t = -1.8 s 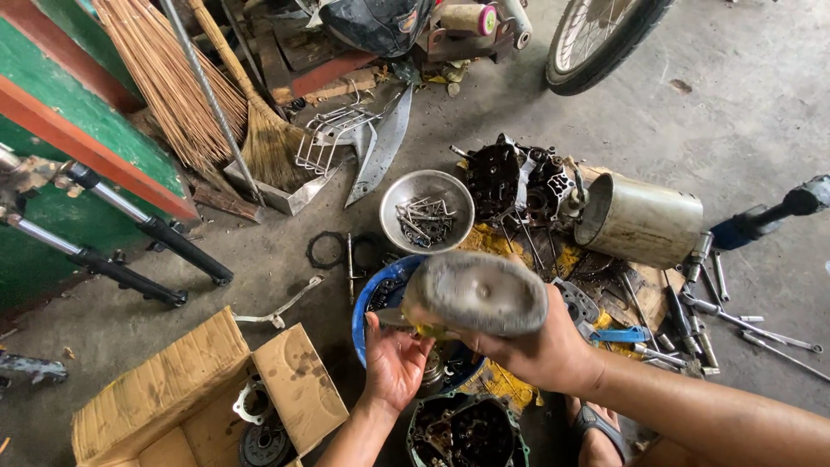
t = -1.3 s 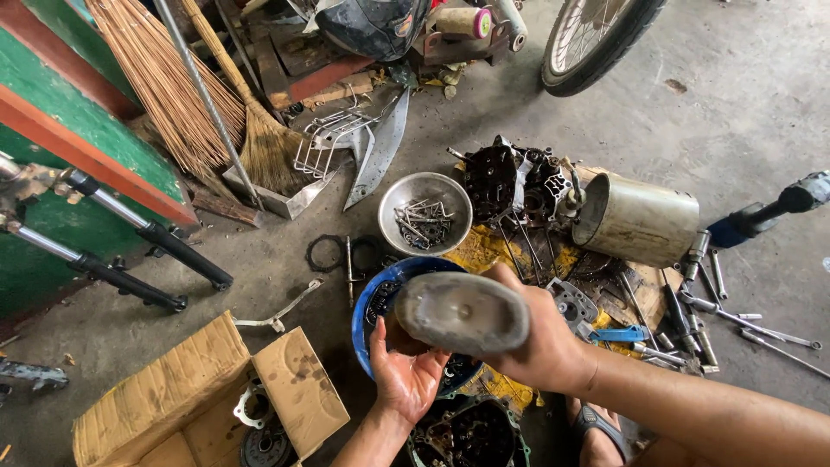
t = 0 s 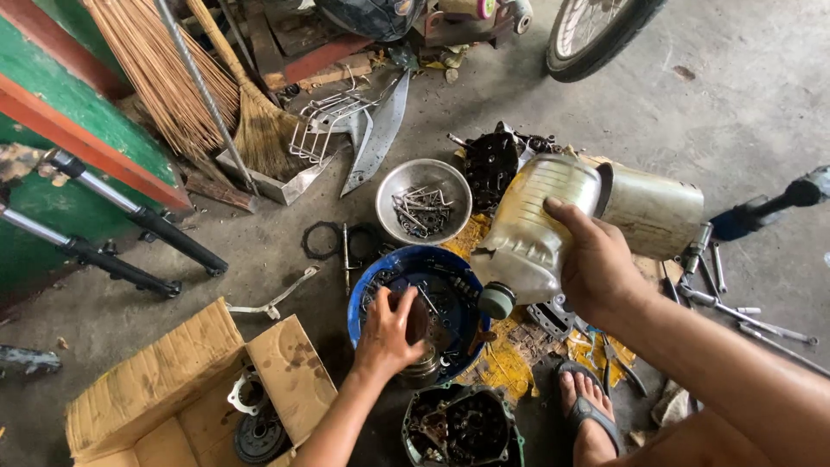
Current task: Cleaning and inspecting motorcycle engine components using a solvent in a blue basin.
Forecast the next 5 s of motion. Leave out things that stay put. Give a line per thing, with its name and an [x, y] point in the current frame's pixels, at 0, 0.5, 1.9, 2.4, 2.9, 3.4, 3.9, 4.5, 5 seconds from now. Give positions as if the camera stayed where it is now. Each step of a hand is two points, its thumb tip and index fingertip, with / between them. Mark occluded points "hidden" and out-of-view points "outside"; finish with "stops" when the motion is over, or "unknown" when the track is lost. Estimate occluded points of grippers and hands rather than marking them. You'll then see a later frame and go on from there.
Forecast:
translucent plastic bottle: [538, 231] [527, 241] hidden hidden hidden [521, 251] [553, 292] [555, 391] [538, 387]
toothed metal gear: [416, 320] [381, 324] [371, 324] [162, 403] hidden hidden hidden hidden hidden
left hand: [430, 342]/[408, 288] [361, 307]/[396, 300] [380, 338]/[362, 306] [135, 405]/[157, 390] [202, 372]/[195, 383] [181, 381]/[182, 379] [310, 300]/[312, 295] [433, 374]/[401, 332] [423, 377]/[403, 340]

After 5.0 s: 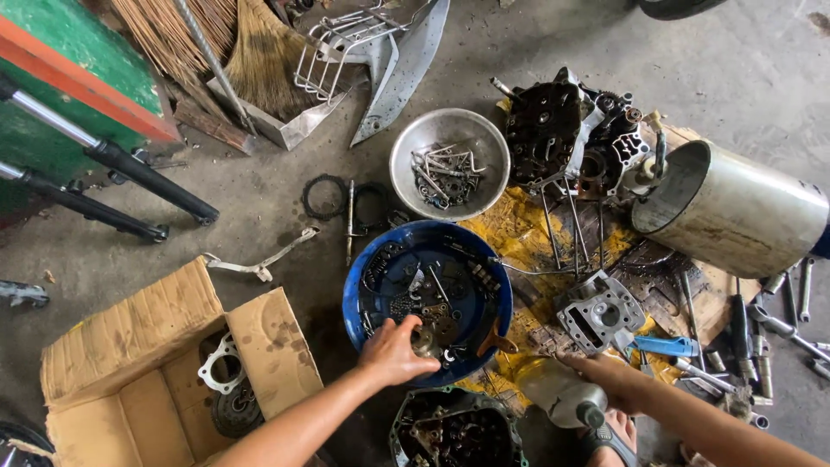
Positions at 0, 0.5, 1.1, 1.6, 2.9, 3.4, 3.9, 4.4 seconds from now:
round metal flywheel rotor: [420, 341] [392, 348] [390, 341] [388, 335] [367, 395] [360, 384] stops
left hand: [433, 369]/[415, 322] [363, 311]/[414, 318] [354, 306]/[409, 315] [405, 358]/[383, 304] [378, 423]/[362, 368] [365, 401]/[375, 383] [383, 314]/[382, 309] [380, 301]/[379, 299]
right hand: [562, 355]/[561, 375] [572, 332]/[586, 332] [533, 325]/[530, 310] [527, 323]/[527, 313] [527, 326]/[530, 321] [534, 323]/[538, 321] [524, 323]/[525, 318] [525, 325]/[526, 321]

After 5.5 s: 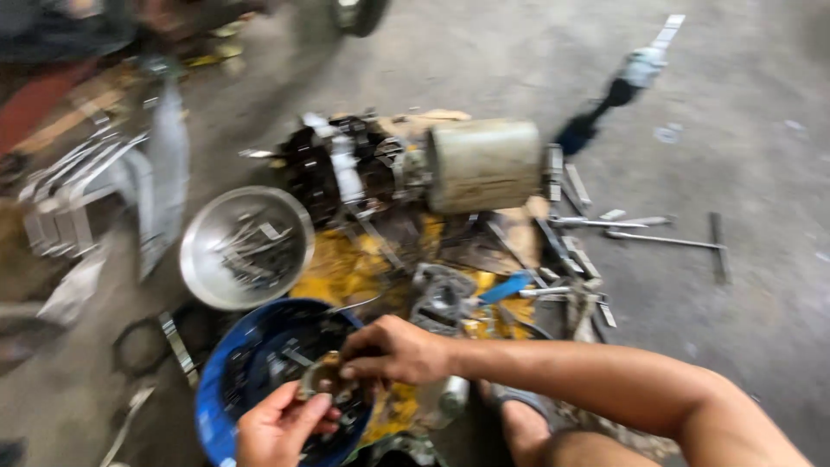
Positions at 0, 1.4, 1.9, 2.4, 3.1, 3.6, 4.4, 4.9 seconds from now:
small three-cornered metal cover: [324, 379] [327, 329] [324, 334] [319, 334] [342, 327] [346, 325] [364, 329] [367, 337]
blue utility knife: [503, 288] [496, 286] [490, 278] [473, 261] [434, 309] [399, 336] stops
left hand: [322, 405]/[319, 375] [325, 343]/[326, 335] [321, 348]/[326, 342] [316, 349]/[319, 341] [341, 341]/[350, 333] [338, 340]/[354, 325] [348, 344]/[368, 342] [344, 344]/[366, 346]
right hand: [348, 364]/[351, 363] [510, 273]/[519, 272] [490, 270]/[488, 230] [484, 255]/[472, 247] [441, 320]/[424, 303] [403, 348]/[379, 308] [390, 348]/[366, 294] [395, 342]/[373, 284]

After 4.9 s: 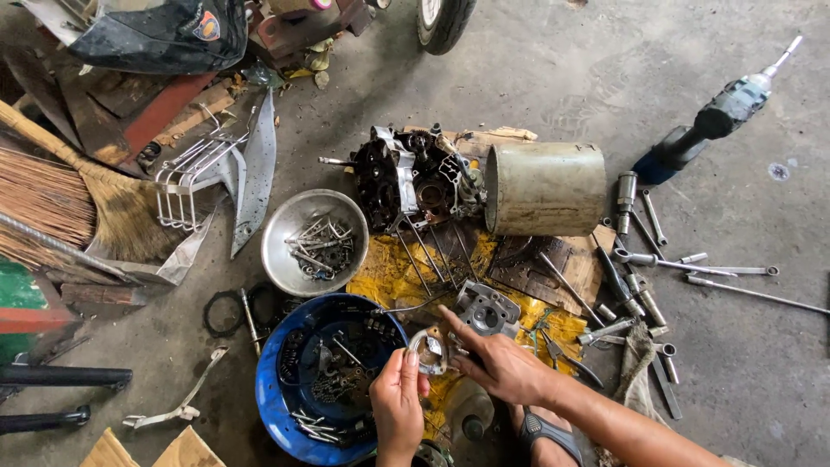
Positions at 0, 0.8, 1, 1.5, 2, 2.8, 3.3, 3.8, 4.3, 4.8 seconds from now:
small three-cornered metal cover: [428, 352] [430, 367] [428, 362] [407, 339] [412, 339] [416, 339] [421, 348] [411, 348] [415, 340] [427, 339]
blue utility knife: [458, 354] [453, 361] [470, 368] [514, 387] [449, 353] [452, 363] [447, 351] [453, 341] [444, 365] [454, 357]
left hand: [406, 353]/[426, 360] [414, 357]/[426, 373] [413, 350]/[432, 361] [395, 348]/[411, 345] [402, 352]/[415, 355] [407, 351]/[417, 353] [407, 351]/[412, 365] [400, 351]/[411, 363] [403, 352]/[423, 351] [416, 355]/[434, 352]
right hand: [454, 363]/[443, 302] [457, 371]/[432, 334] [455, 367]/[433, 330] [459, 332]/[448, 305] [449, 362]/[433, 330] [451, 364]/[435, 336] [451, 360]/[438, 331] [457, 353]/[445, 327] [450, 375]/[437, 343] [446, 366]/[451, 293]

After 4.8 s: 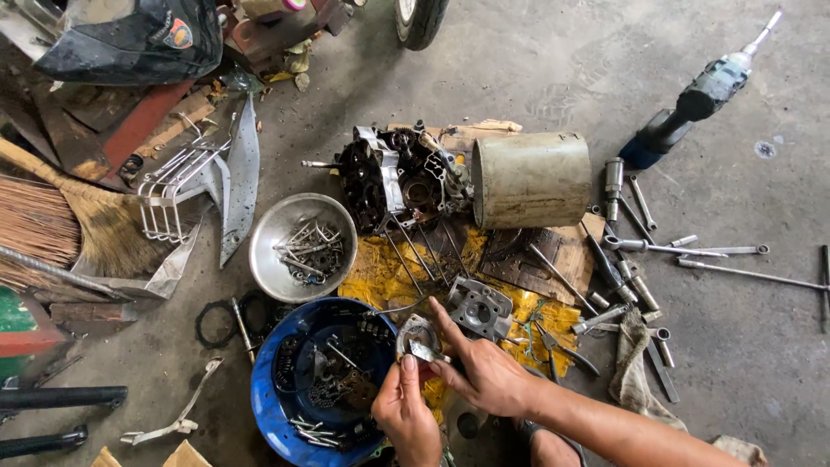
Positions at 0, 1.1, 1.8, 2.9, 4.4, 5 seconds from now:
blue utility knife: [444, 359] [448, 361] [450, 363] [510, 410] [447, 357] [447, 354]
left hand: [406, 358]/[425, 354] [403, 361]/[415, 351] [405, 362]/[419, 366] [430, 366]/[430, 351] [410, 363]/[417, 357] [414, 366]/[417, 357]
right hand: [436, 369]/[438, 295] [442, 372]/[433, 310] [449, 368]/[439, 311] [445, 355]/[439, 349] [445, 369]/[432, 327] [442, 362]/[427, 320]

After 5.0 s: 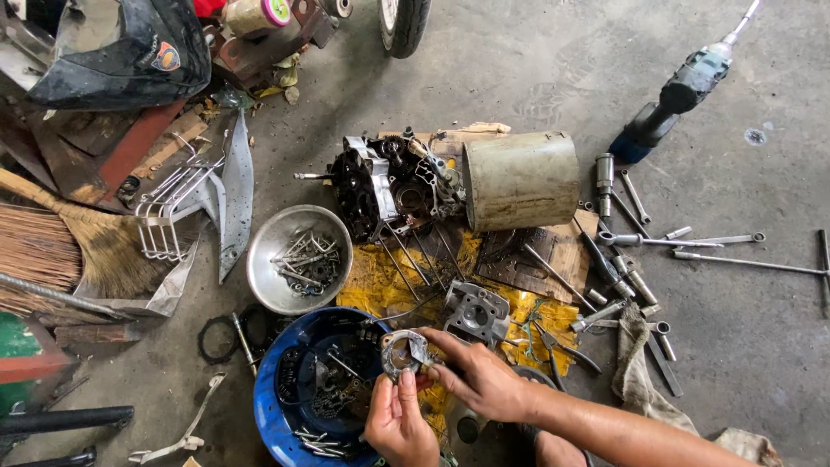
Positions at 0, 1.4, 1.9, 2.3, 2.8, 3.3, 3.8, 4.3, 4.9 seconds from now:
right hand: [433, 368]/[417, 327] [436, 371]/[430, 346] [435, 378]/[421, 341] [435, 373]/[421, 334] [438, 367]/[419, 326] [438, 362]/[416, 320] stops

